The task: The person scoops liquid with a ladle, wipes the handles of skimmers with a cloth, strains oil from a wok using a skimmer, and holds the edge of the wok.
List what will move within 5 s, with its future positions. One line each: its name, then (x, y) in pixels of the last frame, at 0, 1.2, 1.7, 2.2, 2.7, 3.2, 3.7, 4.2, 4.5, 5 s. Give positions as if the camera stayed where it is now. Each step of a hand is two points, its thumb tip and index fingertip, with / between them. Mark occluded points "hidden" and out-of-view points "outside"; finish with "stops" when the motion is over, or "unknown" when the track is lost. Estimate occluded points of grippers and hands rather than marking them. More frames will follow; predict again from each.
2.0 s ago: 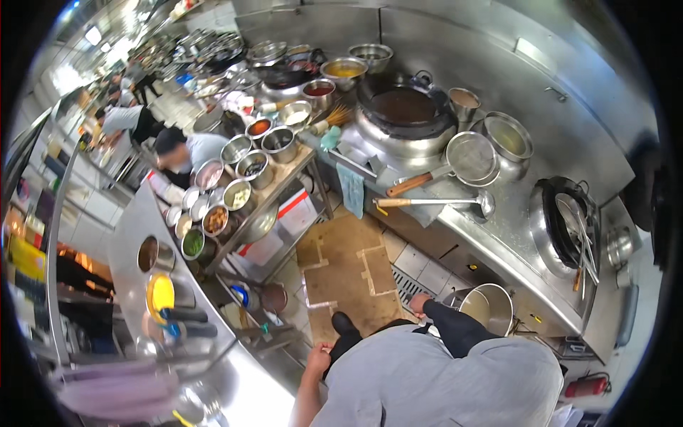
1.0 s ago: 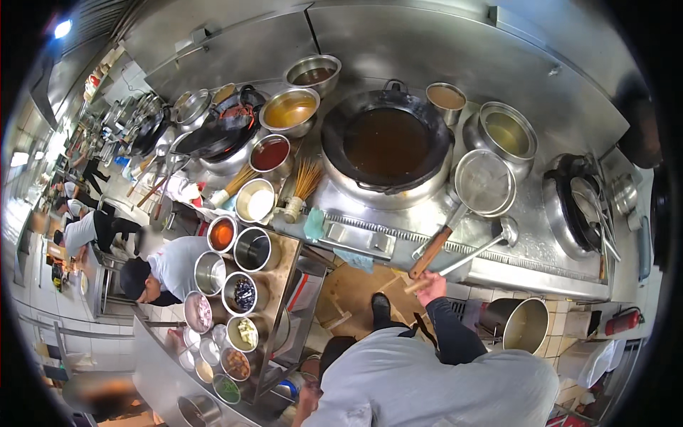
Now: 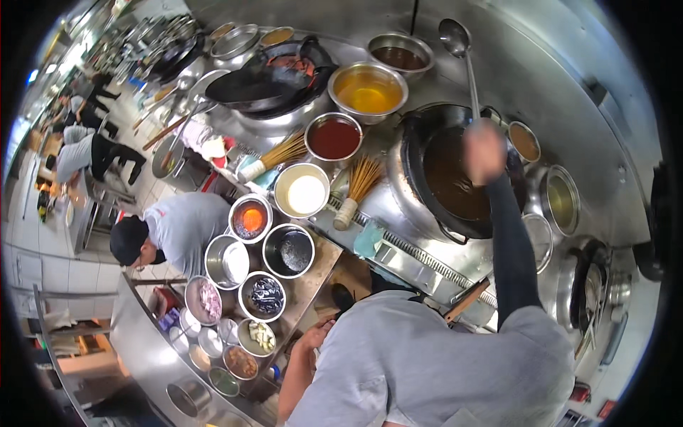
long steel ladle with light wooden handle: (473, 85) (423, 49) (494, 115) (512, 251) (478, 225) (519, 232) (509, 232) (541, 320) (515, 325) (499, 311)
light blue cloth: (374, 282) (374, 282) (374, 282) (374, 282) (374, 282) (374, 282) (374, 282) (374, 282) (369, 284) (360, 300)
left hand: (332, 322)/(334, 318) (312, 347)/(313, 347) (304, 343)/(307, 345) (306, 336)/(311, 338) (301, 334)/(309, 333) (318, 322)/(323, 322) (337, 312)/(341, 311) (378, 274)/(376, 268) (366, 315)/(363, 316) (341, 337)/(334, 343)
right hand: (470, 132)/(473, 136) (435, 42)/(434, 43) (511, 127)/(493, 124) (526, 287)/(515, 279) (493, 263)/(484, 256) (504, 265)/(504, 272) (493, 289)/(501, 271) (512, 347)/(525, 340) (484, 347)/(499, 343) (477, 316)/(495, 309)

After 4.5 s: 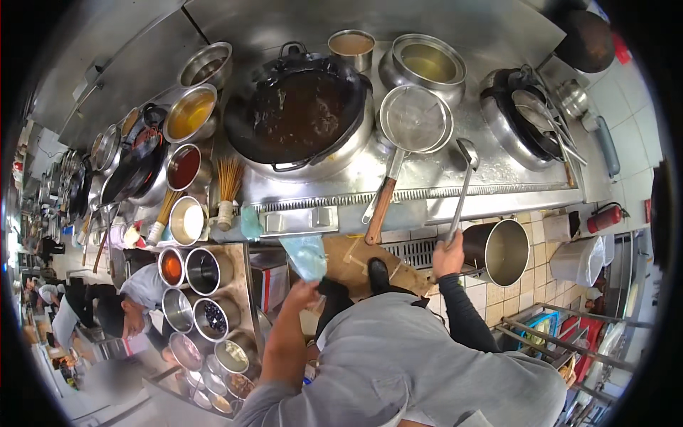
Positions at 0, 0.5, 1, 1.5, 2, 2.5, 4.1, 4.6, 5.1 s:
long steel ladle with light wooden handle: (462, 200) (434, 197) stops
light blue cloth: (305, 256) (308, 276) (311, 270) (312, 266) (321, 273) (312, 236) stops
left hand: (316, 283)/(315, 286) (306, 316)/(308, 325) (308, 313)/(309, 320) (315, 318)/(316, 322) (340, 335)/(341, 341) (231, 350)/(231, 352) (423, 360)/(422, 356) (354, 330)/(341, 324) (343, 339)/(338, 333)
right hand: (442, 242)/(457, 227) (409, 217)/(424, 199) (386, 187)/(405, 163) (390, 206)/(398, 181) (409, 224)/(406, 217) (467, 292)/(468, 289) (434, 344)/(429, 344) (453, 343)/(450, 336) (510, 324)/(509, 328)

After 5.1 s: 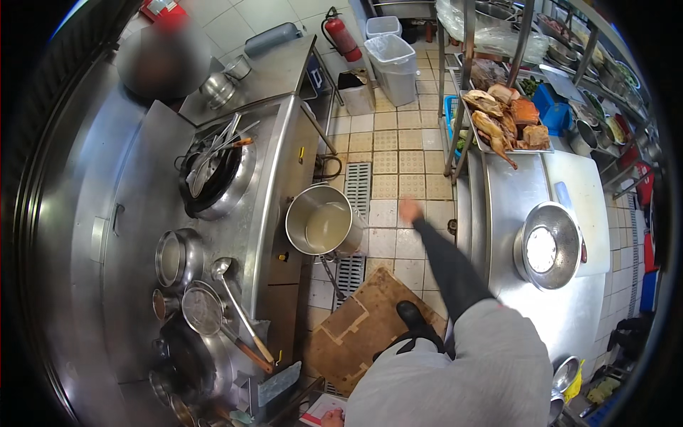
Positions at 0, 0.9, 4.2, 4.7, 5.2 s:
left hand: (340, 410)/(338, 410) (314, 388)/(318, 394) (277, 357)/(284, 355) (279, 355)/(288, 349) (248, 321)/(245, 325)
right hand: (397, 208)/(403, 208) (390, 324)/(390, 326) unknown

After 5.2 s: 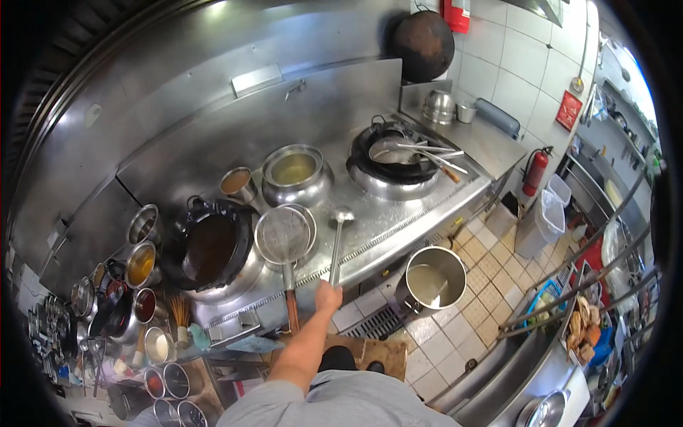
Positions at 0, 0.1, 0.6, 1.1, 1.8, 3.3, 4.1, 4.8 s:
long steel ladle with light wooden handle: (336, 256) (342, 255) (310, 193) (285, 195) (295, 192) (291, 196) (296, 206) (289, 192)
left hand: (340, 287)/(329, 285) (345, 293)/(335, 292) (326, 217)/(322, 219) (301, 220)/(297, 221) (305, 209)/(301, 212) (305, 222)/(302, 223) (298, 229)/(298, 228) (301, 220)/(298, 219)
right hand: (434, 395)/(435, 390) (448, 386)/(449, 381) (462, 360)/(460, 359) (413, 311)/(419, 310) (406, 316)/(413, 312) (423, 372)/(426, 368) (423, 375)/(421, 375) (420, 368)/(419, 366)

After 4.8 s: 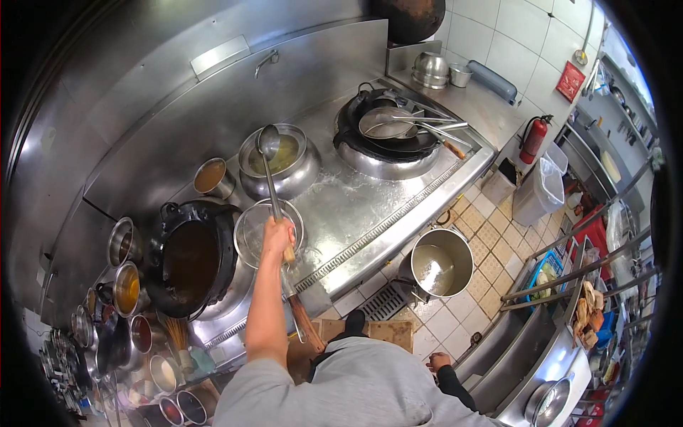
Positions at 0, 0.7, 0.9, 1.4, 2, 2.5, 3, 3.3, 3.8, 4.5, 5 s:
long steel ladle with light wooden handle: (272, 190) (284, 186) (290, 198) (312, 247) (319, 259) (324, 272) stops
light blue cloth: hidden hidden hidden hidden hidden (264, 348) (264, 348) (264, 348) (264, 348) (286, 368) (267, 369)
left hand: (291, 223)/(287, 222) (288, 202)/(283, 206) (291, 223)/(293, 221) (317, 283)/(317, 280) (323, 308)/(312, 298) (324, 339)/(311, 323) (309, 401)/(302, 402) (280, 390)/(276, 391) (262, 358)/(256, 357) (302, 397)/(301, 392) (284, 382)/(286, 378)
right hand: (430, 357)/(429, 355) (428, 376)/(429, 374) (433, 363)/(432, 361) (432, 366)/(431, 363) (431, 363)/(430, 361) (433, 363)/(431, 362) (430, 364)/(427, 361) (424, 369)/(423, 367) (421, 398)/(419, 396) (399, 391)/(401, 384) (362, 374)/(365, 371)

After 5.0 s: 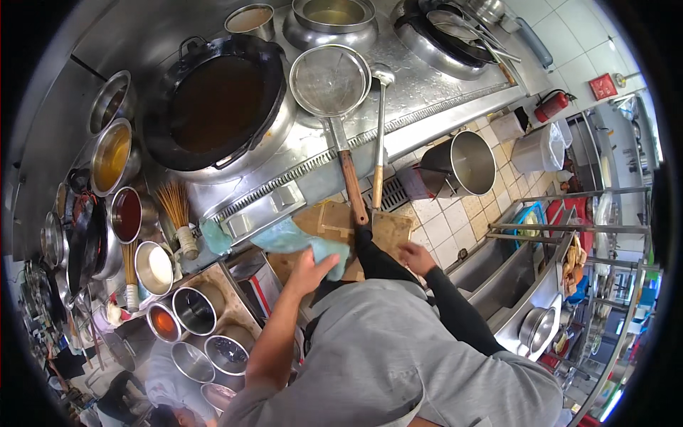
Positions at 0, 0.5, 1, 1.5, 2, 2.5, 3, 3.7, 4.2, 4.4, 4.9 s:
light blue cloth: (304, 243) (323, 205) (307, 201) (323, 190) (333, 189) (329, 183) (326, 182) (298, 208) (314, 208) (301, 217) (301, 228)
left hand: (336, 257)/(333, 253) (350, 201)/(343, 197) (347, 181)/(323, 171) (332, 166)/(324, 173) (344, 168)/(323, 159) (329, 156)/(312, 159) (341, 182)/(326, 172) (291, 187)/(296, 187) (334, 199)/(323, 206) (322, 196)/(319, 206) (317, 203)/(320, 211)
right hand: (402, 254)/(401, 252) (358, 222)/(351, 219) (346, 220)/(340, 220) (338, 215)/(335, 223) (330, 231)/(328, 235) (334, 232)/(333, 235) (333, 235)/(333, 237) (333, 229)/(333, 234) (342, 243)/(331, 240) (344, 241)/(335, 238) (346, 237)/(340, 234)

